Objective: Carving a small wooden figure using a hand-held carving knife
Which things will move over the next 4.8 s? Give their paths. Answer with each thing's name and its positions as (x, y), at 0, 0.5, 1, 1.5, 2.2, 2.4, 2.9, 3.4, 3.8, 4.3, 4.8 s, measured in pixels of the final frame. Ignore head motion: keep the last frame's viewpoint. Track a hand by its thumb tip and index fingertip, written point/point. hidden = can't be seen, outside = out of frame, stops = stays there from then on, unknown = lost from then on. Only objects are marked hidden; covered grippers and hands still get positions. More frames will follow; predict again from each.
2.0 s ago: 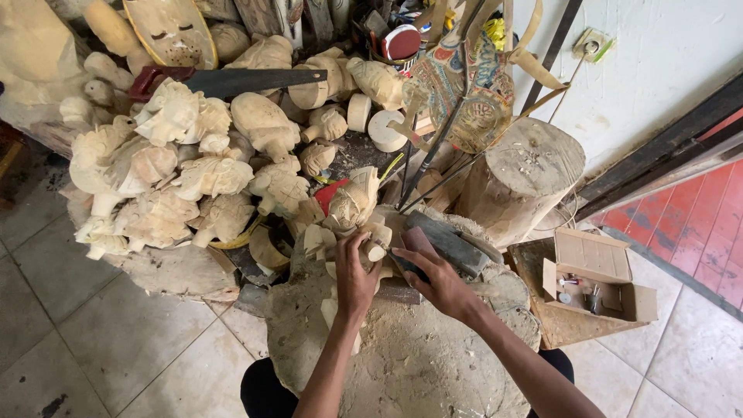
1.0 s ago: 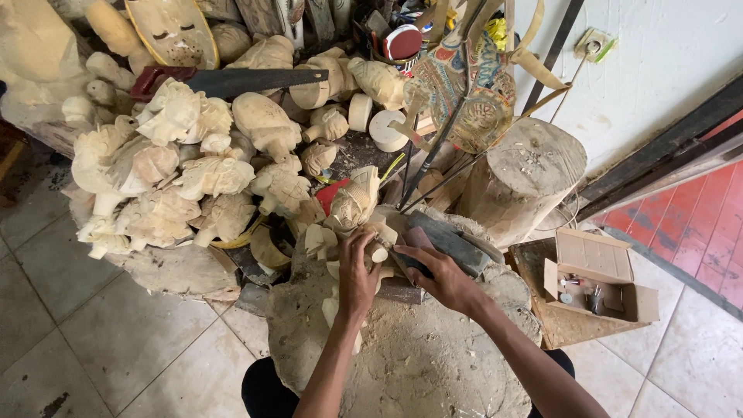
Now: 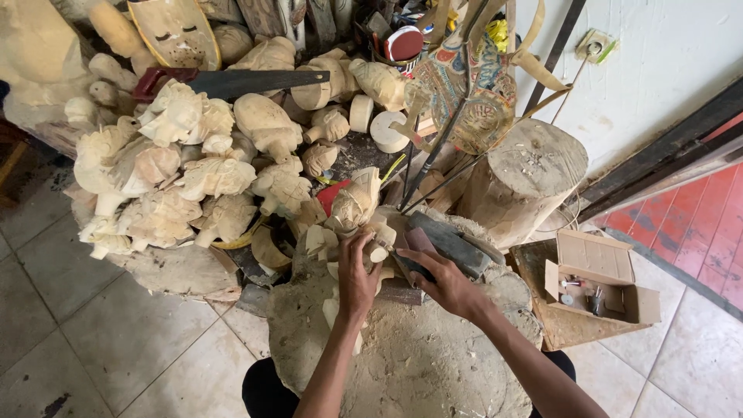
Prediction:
dark-handled carving knife: (412, 265) (409, 266) (407, 266) (410, 261) (414, 258) (416, 258) (424, 250) (425, 248) (437, 238) (420, 262) (416, 265)
left hand: (383, 259)/(372, 234) (386, 257)/(368, 233) (384, 256)/(365, 231) (381, 260)/(368, 233) (380, 264)/(375, 234) (382, 261)/(372, 234) (385, 261)/(364, 232) (392, 254)/(372, 232) (401, 253)/(384, 227) (394, 253)/(385, 224) (388, 252)/(376, 228)
right hand: (413, 272)/(396, 250) (410, 276)/(394, 253) (410, 279)/(395, 256) (408, 272)/(394, 247) (413, 267)/(398, 241) (414, 265)/(400, 239) (421, 265)/(411, 237) (425, 263)/(416, 236) (434, 253)/(429, 226) (418, 275)/(406, 252) (413, 272)/(399, 250)

